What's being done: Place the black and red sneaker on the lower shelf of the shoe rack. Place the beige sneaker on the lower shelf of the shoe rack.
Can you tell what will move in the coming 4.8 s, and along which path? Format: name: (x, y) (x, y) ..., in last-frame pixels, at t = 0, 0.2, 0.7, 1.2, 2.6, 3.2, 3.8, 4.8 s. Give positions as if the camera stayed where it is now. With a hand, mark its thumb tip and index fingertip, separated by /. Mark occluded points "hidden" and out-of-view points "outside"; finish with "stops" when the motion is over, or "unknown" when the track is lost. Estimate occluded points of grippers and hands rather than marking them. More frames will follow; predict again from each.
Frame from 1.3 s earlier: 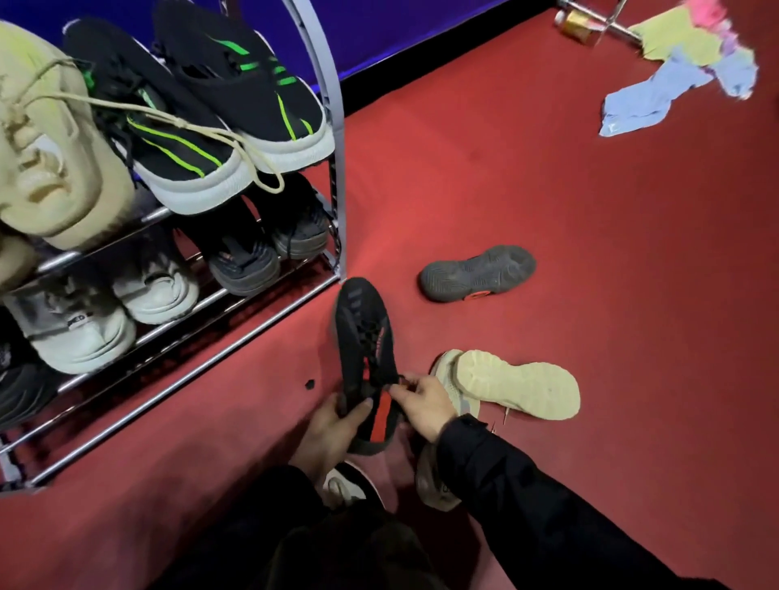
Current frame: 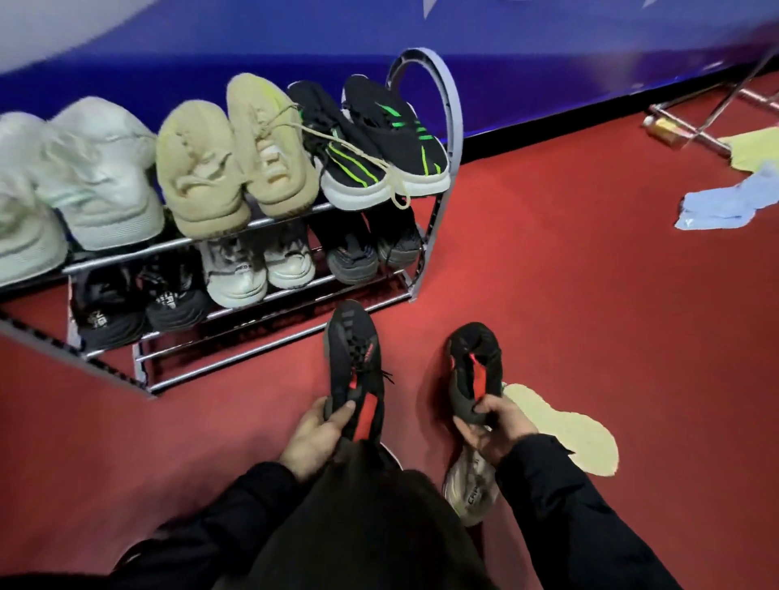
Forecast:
black and red sneaker: (355, 371) (326, 386) (181, 426) (171, 440) (171, 365) stops
black and red sneaker: (473, 369) (431, 376) (259, 375) hidden (222, 351) stops
beige sneaker with pink and grey accents: (472, 480) (472, 480) (472, 480) (472, 480) (472, 480) (472, 480) (475, 403) (448, 336)
beige sneaker with pink and grey accents: (566, 429) (566, 429) (566, 429) (566, 429) (566, 429) (566, 429) (566, 429) (456, 381)
left hand: (355, 402)/(354, 405) (317, 409)/(323, 410) (178, 464)/(181, 460) (161, 498)/(151, 487) (186, 380)/(184, 366) (323, 391)/(325, 379) (451, 448)/(437, 451) (404, 408)/(389, 391)
right hand: (475, 416)/(474, 396) (443, 446)/(443, 427) (298, 427)/(286, 392) (165, 378)/(161, 363) (235, 337)/(249, 347) (359, 392)/(347, 389) (461, 465)/(471, 465) (469, 394)/(482, 398)

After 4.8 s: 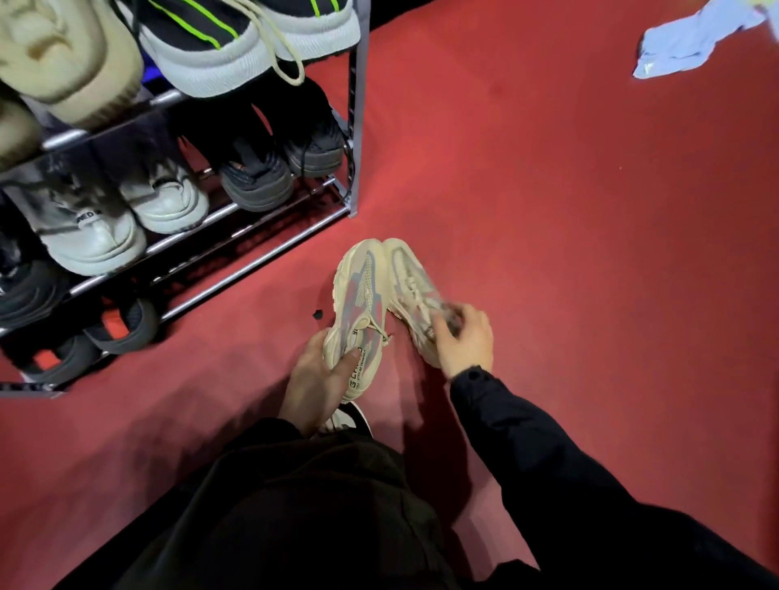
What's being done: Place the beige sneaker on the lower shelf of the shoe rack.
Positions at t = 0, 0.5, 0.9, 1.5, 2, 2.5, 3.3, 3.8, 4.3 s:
beige sneaker with pink and grey accents: (358, 316) (280, 311) (154, 363) (173, 356) (241, 287) (260, 268) (248, 256) stops
beige sneaker with pink and grey accents: (416, 298) (387, 307) (214, 283) (175, 266) (161, 281) stops
left hand: (361, 348)/(342, 330) (262, 340)/(273, 341) (130, 413)/(149, 404) (139, 396)/(159, 384) (217, 296)/(209, 279) (220, 306)/(217, 293) (219, 347)/(221, 339) (211, 347)/(221, 340) (214, 355)/(221, 349)
right hand: (430, 313)/(446, 313) (395, 342)/(408, 336) (221, 294)/(232, 281) (181, 280)/(199, 263) (268, 307)/(265, 298) (261, 273)/(271, 272) (231, 244)/(250, 247) stops

